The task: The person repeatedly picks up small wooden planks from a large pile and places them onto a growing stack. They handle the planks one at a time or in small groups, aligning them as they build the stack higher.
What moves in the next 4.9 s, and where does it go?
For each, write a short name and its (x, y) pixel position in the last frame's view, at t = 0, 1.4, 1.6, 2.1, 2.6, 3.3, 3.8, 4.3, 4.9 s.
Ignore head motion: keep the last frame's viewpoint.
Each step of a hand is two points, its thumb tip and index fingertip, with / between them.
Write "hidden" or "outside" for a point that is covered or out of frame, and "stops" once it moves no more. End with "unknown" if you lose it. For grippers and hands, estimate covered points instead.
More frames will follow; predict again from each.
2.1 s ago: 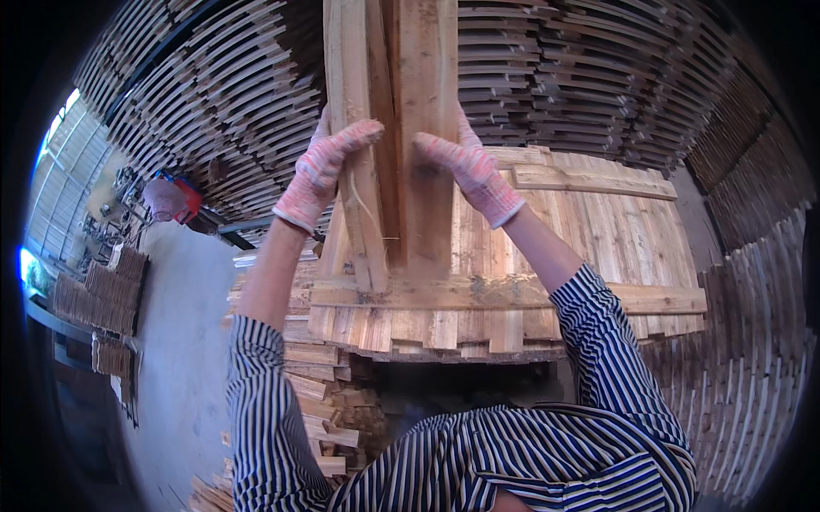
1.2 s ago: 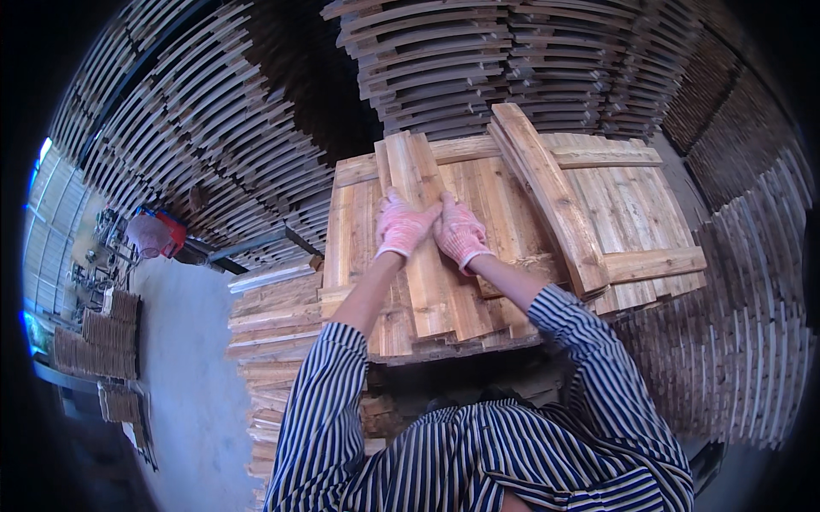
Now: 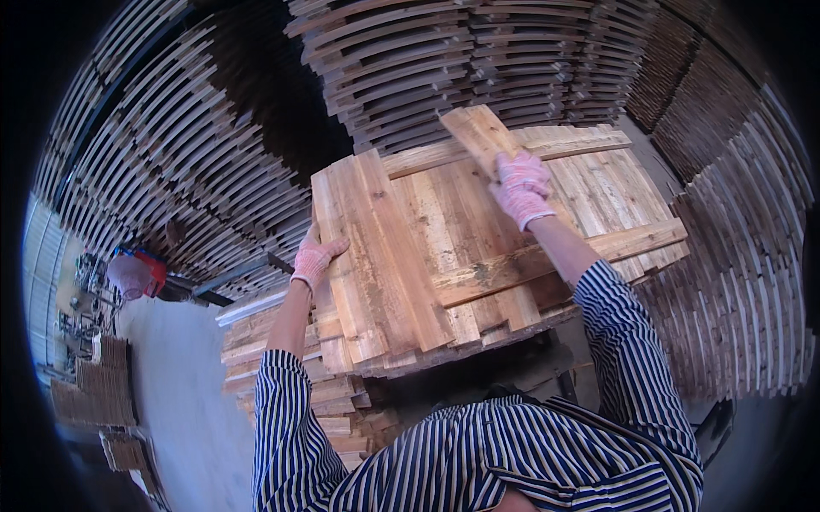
bundle of wooden planks: (382, 256) (407, 246) (418, 242) (419, 248) (418, 254) (398, 225) stops
bundle of wooden planks: hidden hidden hidden hidden hidden (337, 491) (341, 481) (316, 456) (296, 449)
left hand: (349, 241)/(333, 220) (338, 241)/(319, 220) (337, 240)/(320, 220) (332, 234)/(337, 241) (325, 228)/(303, 239) (384, 482)/(399, 493) (392, 459)/(393, 467) (363, 460)/(375, 438) (323, 435)/(328, 425)
right hand: (493, 187)/(503, 168) (504, 206)/(514, 184) (466, 211)/(474, 201) (494, 209)/(508, 194) (495, 205)/(511, 181) (399, 427)/(378, 423) (370, 493)/(354, 460) (330, 461)/(315, 433) (308, 434)/(312, 435)

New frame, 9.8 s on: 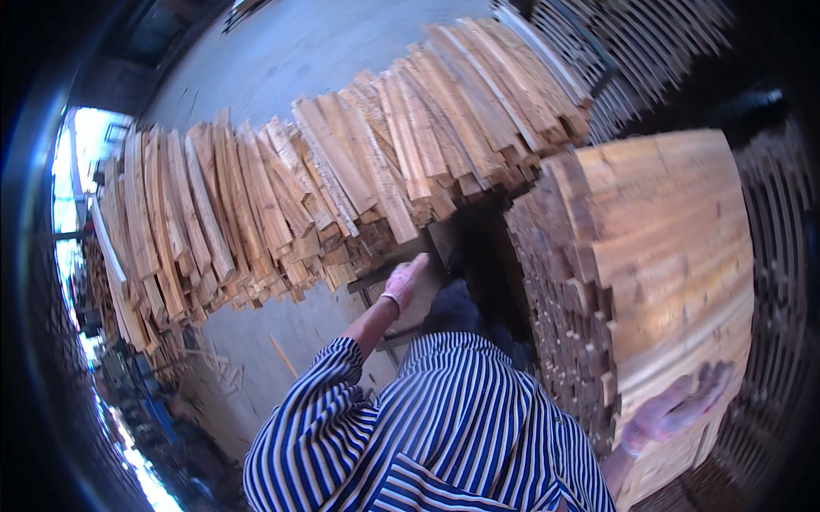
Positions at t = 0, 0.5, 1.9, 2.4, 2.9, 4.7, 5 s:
bundle of wooden planks: (359, 160) (361, 155) (390, 123) (686, 2) (786, 284) (680, 480) (688, 496)
left hand: (429, 255)/(427, 267) (372, 210)/(380, 213) (403, 156)/(421, 155) (650, 121)/(663, 101) (802, 276)/(800, 280) (715, 441)/(688, 445) (649, 475)/(679, 450)
right hand: (695, 376)/(727, 361) (408, 237)/(429, 204) (444, 222)/(474, 171) (651, 194)/(734, 145) (749, 316)/(771, 327) (673, 466)/(676, 463) (681, 476)/(684, 472)

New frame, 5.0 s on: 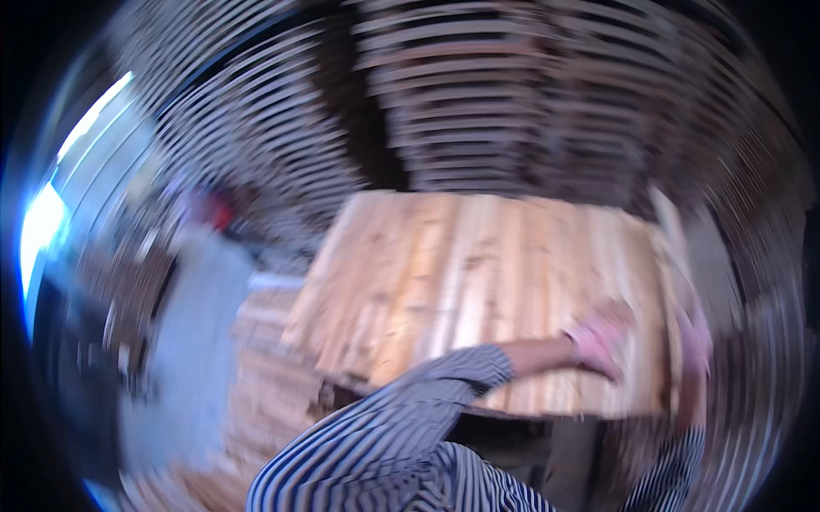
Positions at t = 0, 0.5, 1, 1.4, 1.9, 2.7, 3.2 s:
bundle of narrow wooden planks: (263, 390) (263, 390) (263, 390) (265, 399) (263, 390) (260, 393) (275, 407)
left hand: (623, 364)/(624, 311) (592, 413)/(613, 361) (324, 431)/(317, 443) (307, 421)/(305, 427) (305, 398)/(293, 414) (302, 404)/(308, 409) (316, 418)/(330, 429)
right hand: (665, 300)/(672, 289) (681, 321)/(689, 305) (482, 350)/(476, 331) (396, 423)/(391, 410) (348, 423)/(343, 411) (308, 404)/(313, 383) (321, 418)/(326, 418)

